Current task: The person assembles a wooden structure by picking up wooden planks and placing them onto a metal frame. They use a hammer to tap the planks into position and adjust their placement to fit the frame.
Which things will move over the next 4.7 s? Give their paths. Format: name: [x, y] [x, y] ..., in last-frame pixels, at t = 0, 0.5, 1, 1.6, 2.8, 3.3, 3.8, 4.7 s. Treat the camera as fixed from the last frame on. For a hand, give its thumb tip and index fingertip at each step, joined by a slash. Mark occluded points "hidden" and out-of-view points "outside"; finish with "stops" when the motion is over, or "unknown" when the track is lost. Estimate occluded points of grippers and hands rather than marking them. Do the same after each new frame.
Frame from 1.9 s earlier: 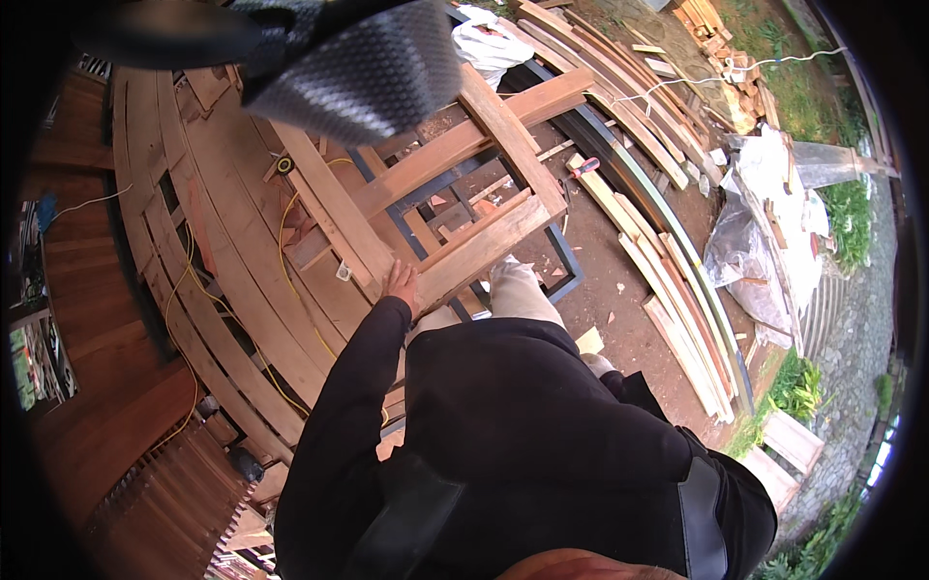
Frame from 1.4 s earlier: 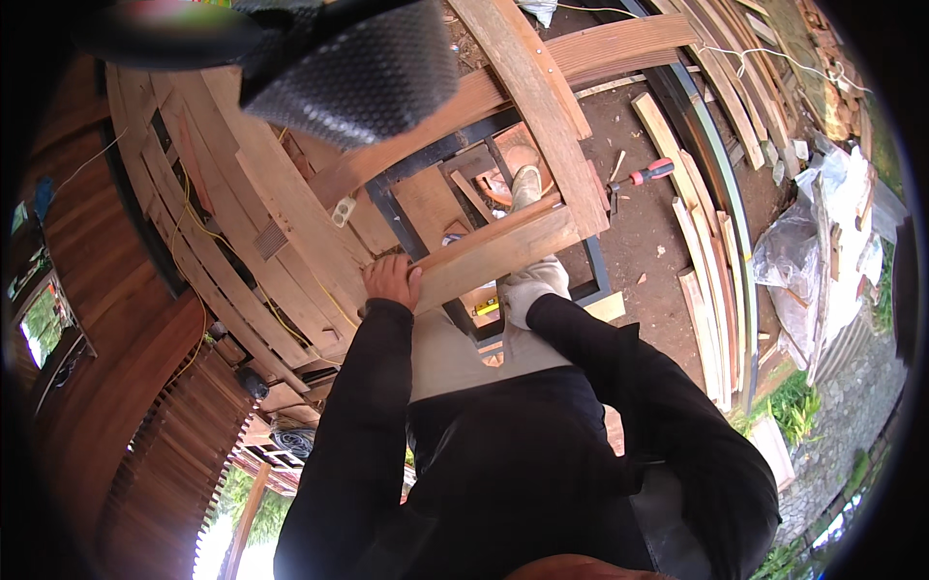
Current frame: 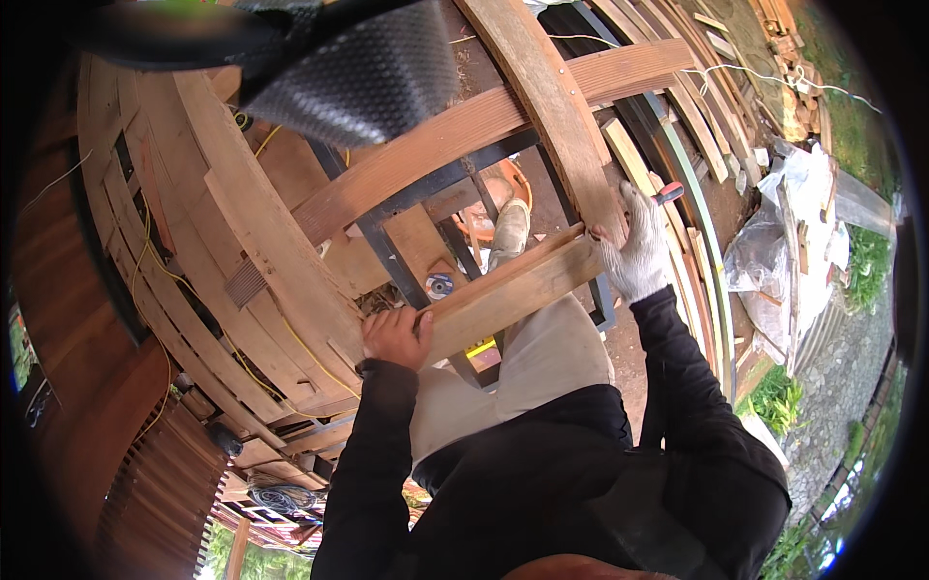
left hand: [428, 316]/[413, 324] [435, 310]/[421, 318] [429, 307]/[418, 317] [416, 298]/[403, 308] [425, 98]/[411, 108] [439, 102]/[421, 123] [460, 93]/[437, 116] [449, 107]/[424, 133]
right hand: [598, 228]/[625, 189] [576, 196]/[611, 151] [580, 197]/[616, 151] [564, 188]/[600, 144] [568, 199]/[588, 154] [497, 57]/[488, 7] outside outside

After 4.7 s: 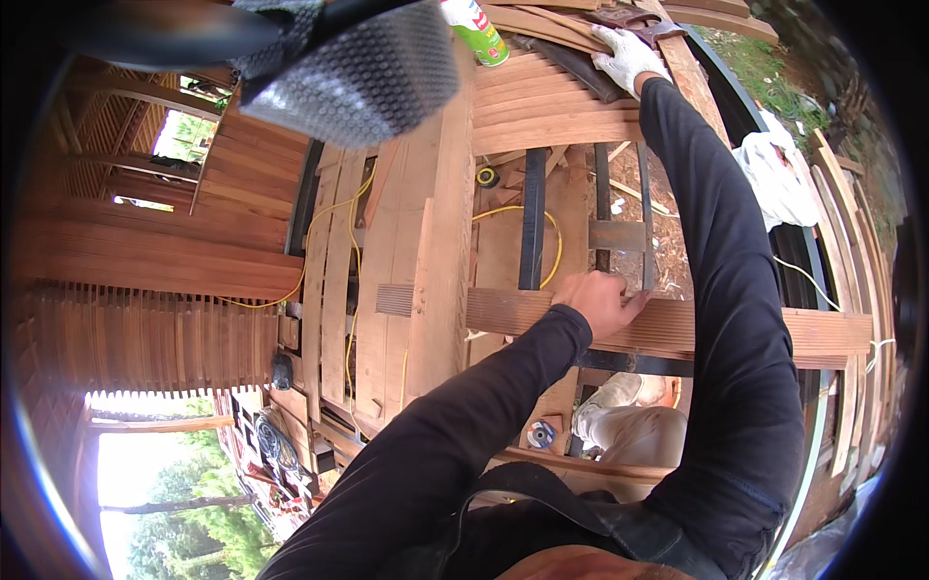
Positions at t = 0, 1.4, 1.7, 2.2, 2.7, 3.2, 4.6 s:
thin wooden slat: hidden [565, 222] [563, 217] [566, 147] [562, 116] [573, 154] [583, 141]
small bundle of wooden slats: hidden [565, 213] [563, 207] [565, 140] [562, 108] stops
left hand: [646, 294]/[613, 302] [643, 275]/[629, 267] [629, 255]/[627, 244] [574, 135]/[579, 134] [554, 92]/[564, 99] [589, 145]/[596, 138] [594, 136]/[603, 128]
right hand: [603, 52]/[601, 24] [695, 259]/[689, 233] [688, 253]/[684, 226] [700, 232]/[722, 199] [683, 238]/[700, 209] [704, 227]/[737, 188] [701, 151]/[713, 149]

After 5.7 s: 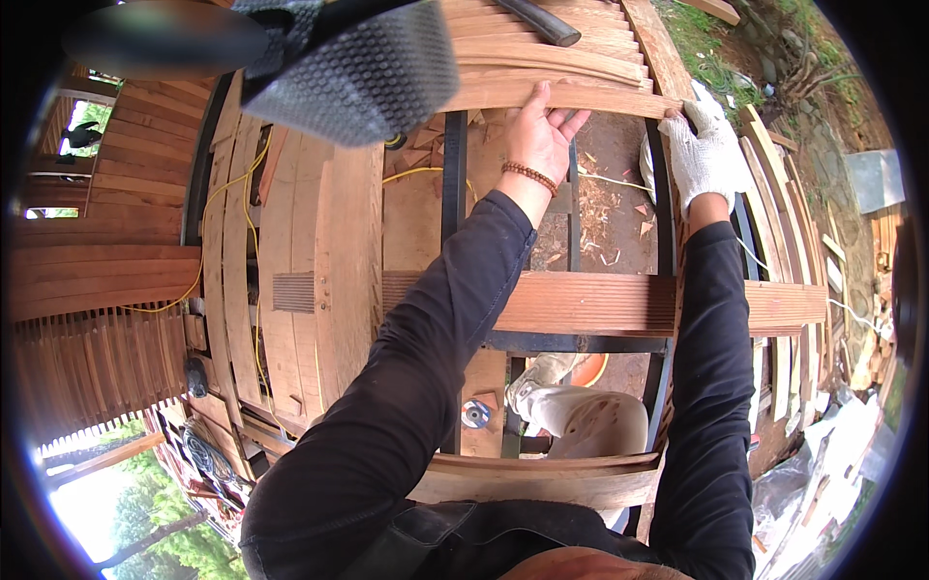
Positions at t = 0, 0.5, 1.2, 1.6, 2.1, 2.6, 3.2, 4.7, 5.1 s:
hatchet-style hammer with dark handle: [533, 16] [533, 16] outside outside [692, 110] [734, 187] [729, 185] [728, 194] [722, 177]
left hand: [539, 80]/[549, 77] [540, 76]/[552, 79] [583, 85]/[592, 83] [588, 84]/[590, 83] [585, 88]/[589, 85] [567, 84]/[570, 83] stops
right hand: [667, 114]/[684, 107] [664, 126]/[686, 106] [534, 28]/[546, 5] [561, 23]/[564, 21] [685, 225]/[675, 172] [717, 191]/[723, 156] [715, 186]/[710, 158] [706, 203]/[720, 155] [702, 194]/[719, 147]

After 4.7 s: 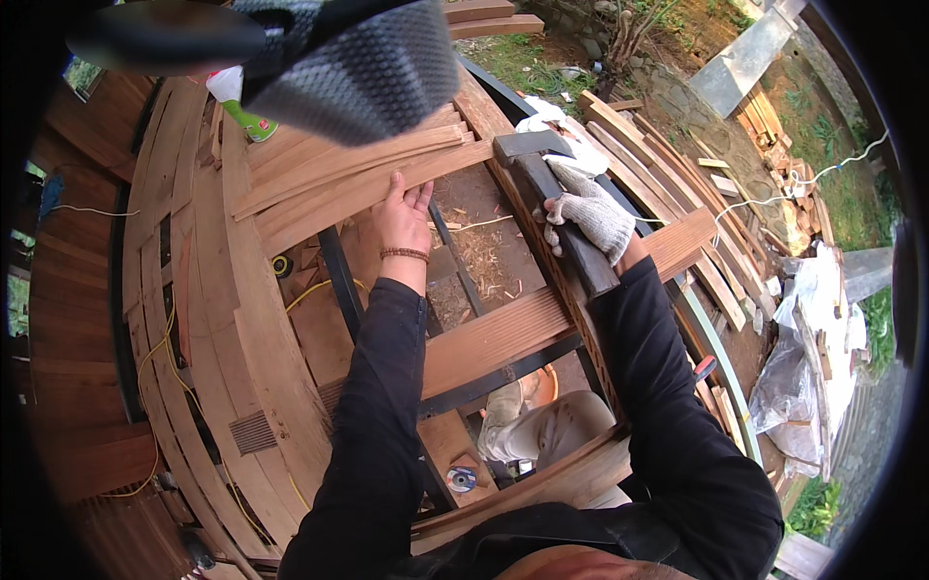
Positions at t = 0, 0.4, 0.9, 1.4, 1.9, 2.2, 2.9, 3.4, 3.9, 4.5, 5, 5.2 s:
hatchet-style hammer with dark handle: [552, 196] [537, 188] [313, 148] [326, 156] stops
hand saw with reddish-brown handle: [413, 50] [413, 50] [413, 50] [394, 50] [380, 75] [447, 94] [563, 187] [564, 191] [578, 210] [562, 238] [571, 245] [583, 257]
left hand: [395, 171]/[397, 167] [398, 169]/[400, 167] [407, 166]/[408, 161] [412, 165]/[419, 161] [405, 163]/[410, 160] [401, 167]/[405, 165] [439, 176]/[431, 171] [465, 135]/[445, 151] stops
right hand: [550, 207]/[550, 159] [543, 202]/[544, 154] [359, 149]/[344, 126] [417, 73]/[405, 48] [422, 78]/[413, 57] [529, 124]/[508, 89] [561, 288]/[587, 244] [558, 270]/[591, 225] [574, 293]/[595, 258] [576, 326]/[586, 299] [591, 335]/[602, 307] [595, 342]/[608, 313]

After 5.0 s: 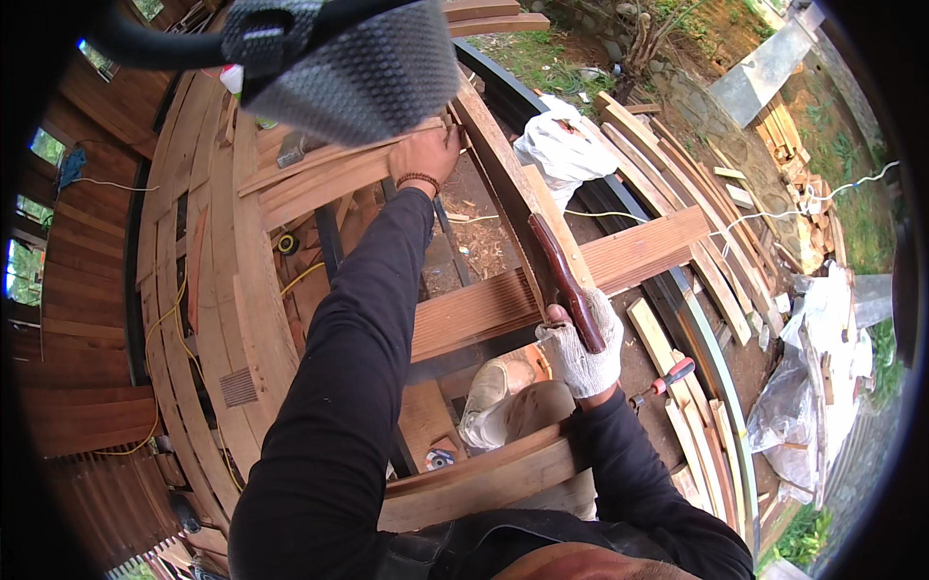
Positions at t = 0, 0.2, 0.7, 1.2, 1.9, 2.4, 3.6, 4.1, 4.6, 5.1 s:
hand saw with reddish-brown handle: [531, 232] [540, 244] [534, 231] [528, 215] [529, 227] [523, 222] [548, 282] [556, 283] [551, 264] [560, 263]
left hand: [458, 130]/[440, 146] [457, 130]/[440, 147] [458, 130]/[440, 147] [458, 130]/[439, 147] [462, 138]/[445, 154] [461, 131]/[444, 148] [459, 129]/[442, 147] [449, 146]/[444, 144] [453, 141]/[451, 138] [452, 138]/[452, 136]
right hand: [547, 322]/[563, 296] [549, 329]/[567, 303] [546, 321]/[561, 290] [537, 311]/[554, 278] [535, 317]/[547, 293] [528, 313]/[543, 293] [549, 366]/[564, 342] [553, 383]/[571, 354] [550, 359]/[571, 333] [564, 348]/[580, 327]

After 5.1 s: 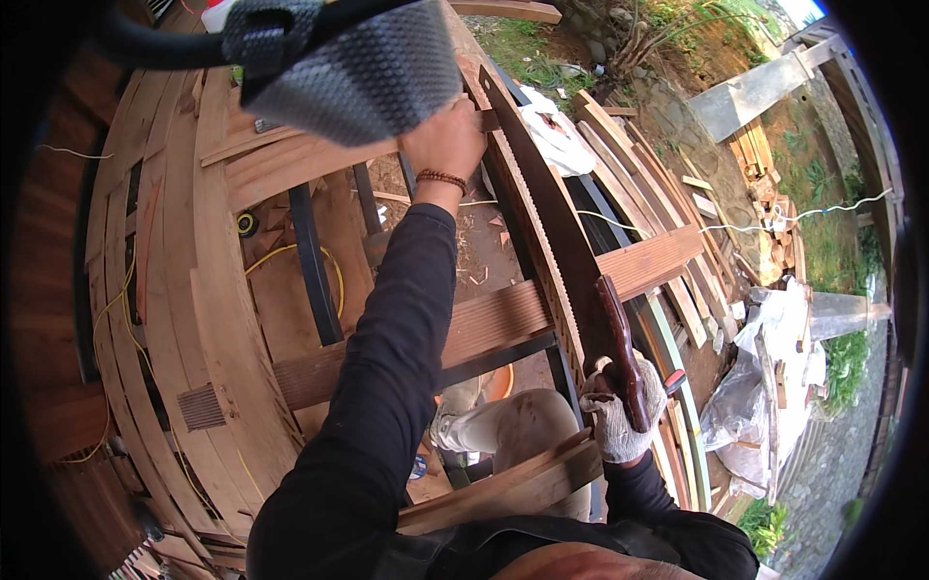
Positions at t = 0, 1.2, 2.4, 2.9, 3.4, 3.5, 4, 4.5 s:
hand saw with reddish-brown handle: [585, 275] [569, 141] [484, 78] stops
left hand: [461, 121]/[462, 119] [464, 126]/[463, 119] [454, 131]/[440, 132] [437, 102]/[416, 77] [426, 97]/[396, 68] [428, 97]/[399, 69] [434, 99]/[404, 75] [430, 100]/[403, 76]
right hand: [587, 367]/[598, 342] [563, 245]/[582, 220] [488, 153]/[524, 135] [491, 166]/[533, 125] [479, 160]/[514, 137] [480, 160]/[515, 138] [482, 163]/[523, 126] [478, 162]/[516, 130]

